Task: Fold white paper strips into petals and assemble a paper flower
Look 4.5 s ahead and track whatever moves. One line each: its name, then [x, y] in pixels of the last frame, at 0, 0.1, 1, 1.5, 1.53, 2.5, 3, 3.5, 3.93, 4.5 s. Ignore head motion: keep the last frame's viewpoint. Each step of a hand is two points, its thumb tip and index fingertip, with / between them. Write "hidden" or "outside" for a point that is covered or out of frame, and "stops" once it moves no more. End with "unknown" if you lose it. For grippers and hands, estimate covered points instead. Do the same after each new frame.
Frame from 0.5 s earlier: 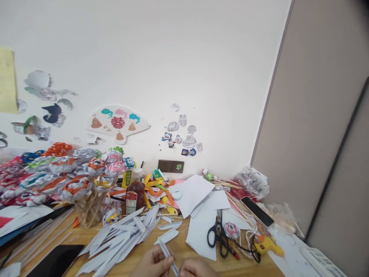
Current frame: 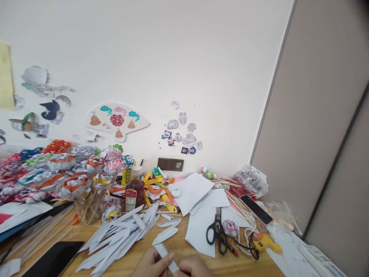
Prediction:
white paper strip: [167, 259] [168, 260] [170, 257] [168, 252] [168, 252] [169, 250] [169, 251] [170, 250] [171, 248] [186, 234]
left hand: [175, 250]/[166, 267] [172, 244]/[166, 272] [166, 235]/[162, 268] [164, 233]/[162, 264] [164, 233]/[162, 264] [159, 230]/[162, 259] [158, 230]/[162, 260] [158, 230]/[162, 261] [161, 231]/[163, 260] [162, 233]/[165, 259]
right hand: [172, 275]/outside [172, 275]/outside [174, 270]/[185, 276] [175, 268]/[181, 269] [175, 268]/[181, 268] [176, 261]/[183, 263] [177, 263]/[184, 263] [178, 263]/[184, 263] [181, 256]/[186, 259] [193, 239]/[198, 247]

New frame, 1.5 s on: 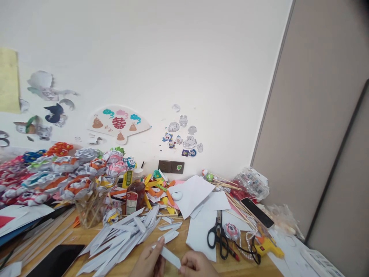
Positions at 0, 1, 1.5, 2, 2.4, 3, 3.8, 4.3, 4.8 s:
white paper strip: [170, 256] [170, 254] [170, 254] [171, 254] [172, 252] [187, 238] [153, 226] hidden hidden
right hand: [176, 272]/[182, 273] [178, 266]/[185, 267] [179, 267]/[185, 267] [179, 267]/[186, 267] [182, 260]/[188, 263] [194, 242]/[200, 251] [161, 215]/[161, 223] [174, 237]/[170, 233] [174, 226]/[171, 230]

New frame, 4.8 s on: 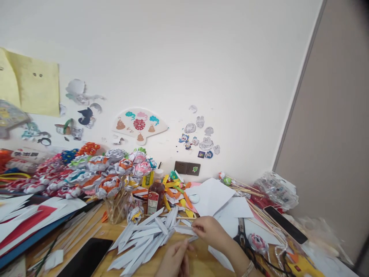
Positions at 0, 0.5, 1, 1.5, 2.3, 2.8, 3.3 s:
white paper strip: [186, 229] [174, 237] [180, 241] [181, 242] [182, 241] [175, 212] hidden
left hand: [187, 236]/[193, 252] [181, 230]/[188, 257] [174, 226]/[181, 251] [172, 228]/[174, 255] [171, 227]/[173, 255] [182, 239]/[181, 253] [185, 248]/[187, 259]
right hand: [195, 229]/[191, 233] [186, 242]/[180, 241] [184, 246]/[174, 238] [188, 246]/[181, 243] [193, 241]/[198, 250] [184, 216]/[184, 223] [196, 242]/[190, 231]

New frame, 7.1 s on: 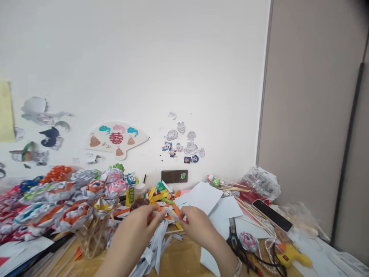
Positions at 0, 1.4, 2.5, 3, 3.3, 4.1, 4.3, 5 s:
bunch of folded white paper strips: [168, 215] [149, 210] [163, 209] [155, 209] [143, 202] [147, 203] stops
orange paper strip: hidden [177, 209] [177, 209] [177, 209] [177, 209] [177, 209] [177, 209] [168, 198]
left hand: [169, 212]/[165, 215] [156, 204]/[152, 212] [168, 206]/[166, 211] [161, 201]/[159, 206] [150, 197]/[145, 206] [155, 201]/[149, 211] [156, 203]/[150, 212] [159, 200]/[151, 211]
right hand: [183, 219]/[181, 222] [175, 233]/[167, 229] [168, 216]/[162, 209] [173, 209]/[172, 208] [172, 213]/[167, 208] [180, 216]/[182, 214] [181, 216]/[181, 214] [173, 202]/[170, 206]

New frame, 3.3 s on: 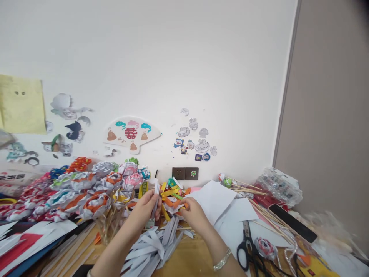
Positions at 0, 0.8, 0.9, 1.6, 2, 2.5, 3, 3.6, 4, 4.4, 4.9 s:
bunch of folded white paper strips: [156, 197] [160, 198] [161, 199] [160, 199] [157, 194] [153, 194] [148, 193] [145, 194] [155, 199] [157, 196] [154, 197]
orange paper strip: [187, 206] [187, 206] [187, 206] [180, 194] [168, 197] [163, 197] [159, 194] [154, 191] [157, 190] [158, 191] [157, 201]
left hand: [163, 192]/[158, 201] [167, 197]/[161, 205] [168, 198]/[162, 207] [171, 196]/[163, 206] [162, 189]/[163, 204] [167, 191]/[161, 200] [160, 191]/[156, 203] [152, 184]/[155, 197] [152, 188]/[159, 186] [160, 190]/[164, 187] [158, 189]/[160, 196]
right hand: [183, 210]/[178, 205] [190, 213]/[191, 211] [190, 213]/[190, 211] [185, 199]/[182, 203] [174, 205]/[173, 211] [170, 199]/[163, 202] [168, 197]/[163, 199] [166, 201]/[158, 191] [167, 200]/[163, 204] [164, 201]/[161, 206] [164, 202]/[164, 209]

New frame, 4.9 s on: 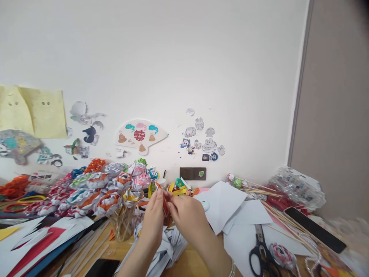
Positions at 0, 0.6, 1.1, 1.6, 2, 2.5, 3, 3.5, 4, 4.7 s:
bunch of folded white paper strips: [161, 197] [155, 199] [161, 197] [174, 203] [175, 208] [171, 206] [171, 207] [150, 196] [154, 197] hidden
orange paper strip: [164, 201] [158, 199] [164, 200] [174, 195] [172, 196] [170, 198] [169, 194] hidden hidden hidden
folded white paper strip: hidden hidden [180, 201] [177, 199] [178, 207] [172, 207] [174, 210] hidden hidden hidden
left hand: [165, 189]/[168, 196] [159, 184]/[162, 194] [165, 187]/[168, 198] [177, 194]/[180, 193] [181, 192]/[184, 205] [175, 190]/[177, 196] [180, 193]/[180, 197] [160, 187]/[158, 193] [162, 188]/[162, 196] [154, 242]/[154, 232]
right hand: [171, 202]/[171, 208] [178, 233]/[171, 234] [180, 193]/[181, 205] [179, 193]/[176, 193] [179, 193]/[174, 183] [171, 223]/[170, 184] [171, 234]/[168, 187] unknown

